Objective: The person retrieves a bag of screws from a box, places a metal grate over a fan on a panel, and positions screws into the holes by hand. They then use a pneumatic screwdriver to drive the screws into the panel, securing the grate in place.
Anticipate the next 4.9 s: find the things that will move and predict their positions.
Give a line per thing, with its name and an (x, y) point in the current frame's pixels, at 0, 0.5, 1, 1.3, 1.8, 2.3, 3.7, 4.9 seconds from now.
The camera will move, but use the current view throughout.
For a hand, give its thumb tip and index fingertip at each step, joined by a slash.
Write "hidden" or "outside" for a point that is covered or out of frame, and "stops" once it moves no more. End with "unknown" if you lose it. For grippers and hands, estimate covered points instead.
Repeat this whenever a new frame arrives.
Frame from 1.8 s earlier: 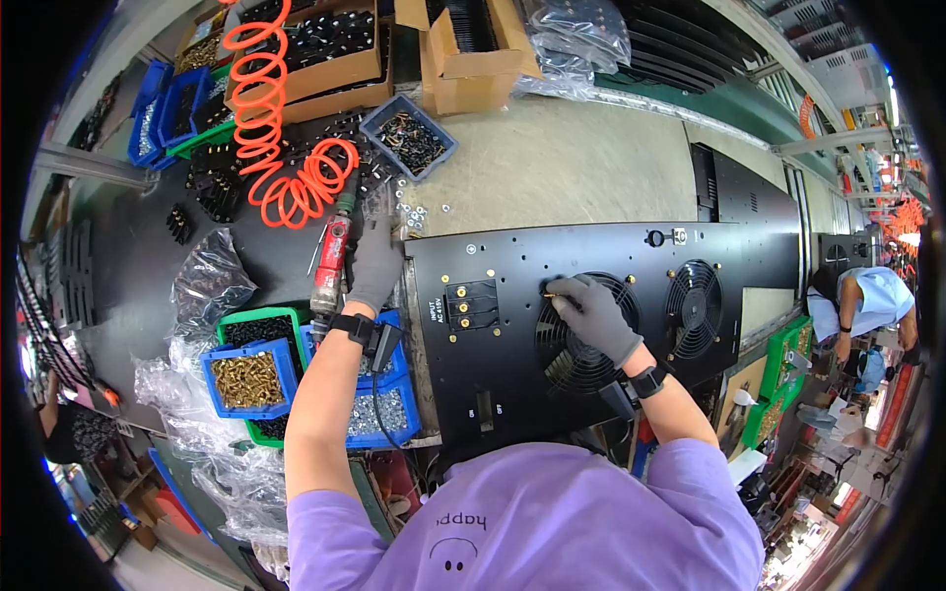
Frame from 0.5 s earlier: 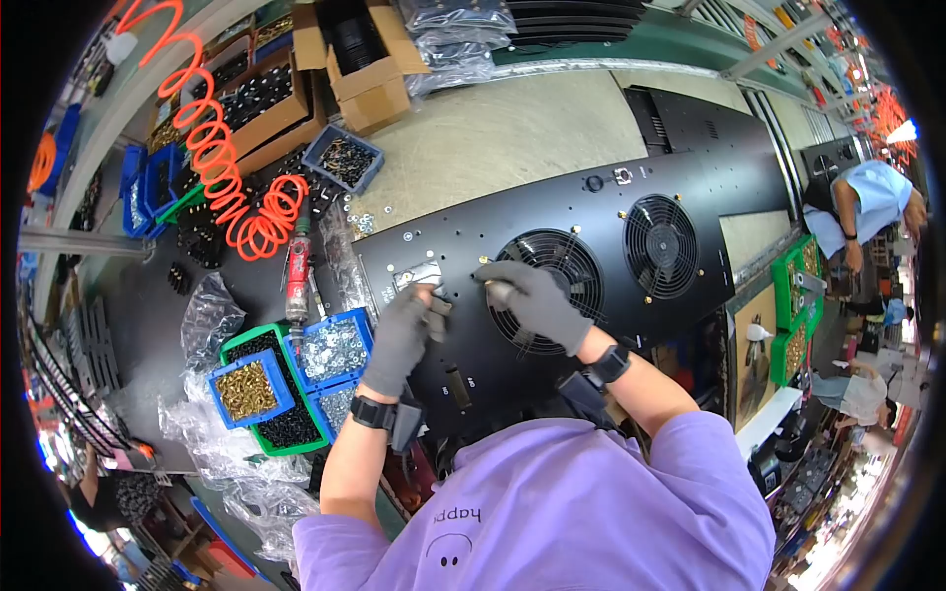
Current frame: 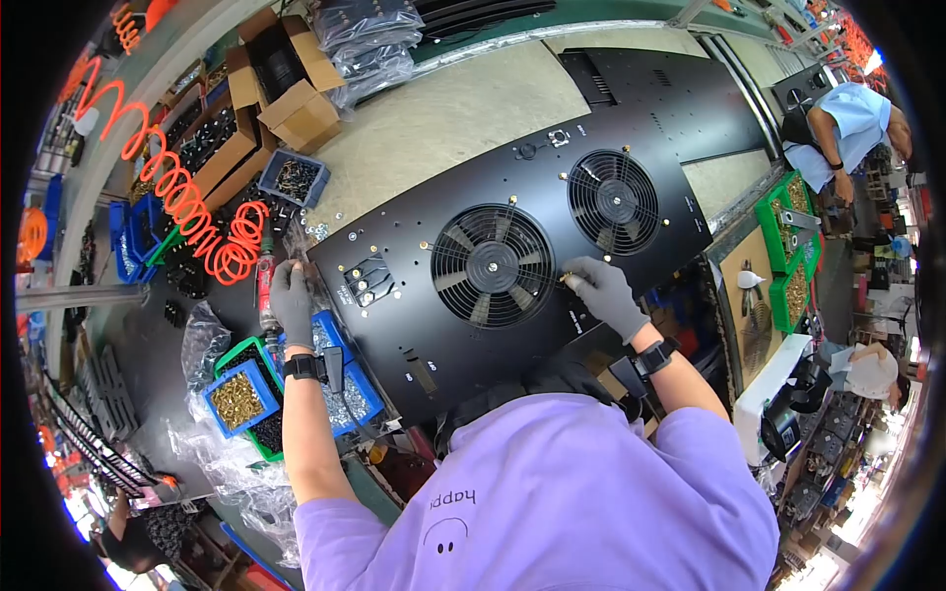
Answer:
red pneumatic screwdriver: (266, 285) (266, 285) (266, 285) (266, 285) (266, 285) (266, 285) (266, 285) (326, 242)
left hand: (296, 265)/(297, 262) (400, 315)/(401, 309) (441, 395)/(448, 395) (433, 421)/(436, 419) (431, 418)/(431, 415) (429, 415)/(435, 417) (397, 397)/(399, 388) (278, 303)/(259, 281)
right hand: (571, 279)/(565, 268) (572, 287)/(569, 280) (565, 289)/(566, 285) (564, 288)/(562, 285) (565, 287)/(562, 286) (562, 292)/(559, 287) (475, 343)/(470, 339) (282, 305)/(279, 281)

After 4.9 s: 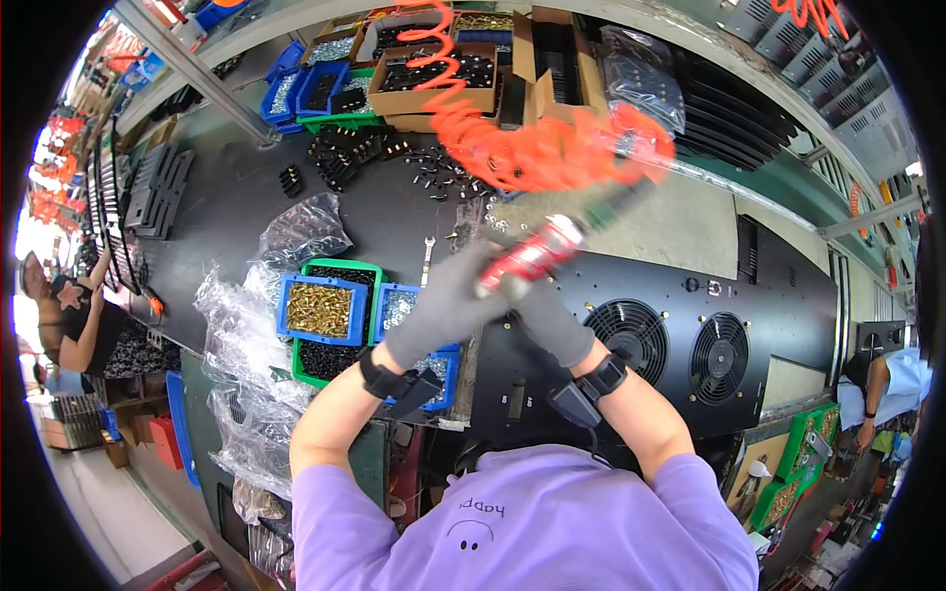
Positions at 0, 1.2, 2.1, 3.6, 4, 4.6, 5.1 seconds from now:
red pneumatic screwdriver: (538, 251) (681, 317) (618, 308) (718, 307) (751, 325) (780, 407) (772, 456)
left hand: (505, 280)/(489, 245) (504, 231)/(513, 225) (500, 206)/(501, 205) (492, 377)/(505, 365) (524, 443)/(531, 434) (548, 429)/(555, 419) (527, 360)/(521, 354)
right hand: (510, 285)/(498, 257) (683, 310)/(672, 295) (614, 290)/(595, 285) (742, 347)/(712, 329) (756, 390)/(732, 363) (760, 454)/(758, 417) (751, 465)/(761, 427)

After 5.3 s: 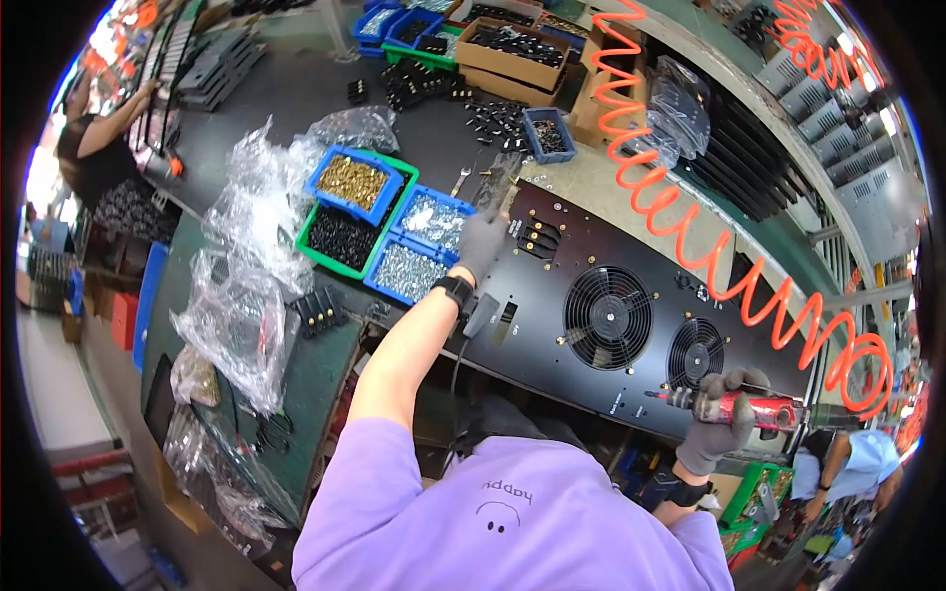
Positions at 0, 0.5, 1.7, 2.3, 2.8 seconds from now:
red pneumatic screwdriver: (755, 411) (771, 429) (769, 420) (751, 418) (753, 416)
left hand: (507, 217)/(502, 219) (486, 197)/(494, 199) (636, 440)/(635, 442) (628, 428)/(633, 423) (630, 424)/(632, 421)
right hand: (745, 401)/(750, 370) (759, 416)/(769, 394) (753, 409)/(761, 398) (732, 405)/(737, 399) (729, 404)/(737, 395)

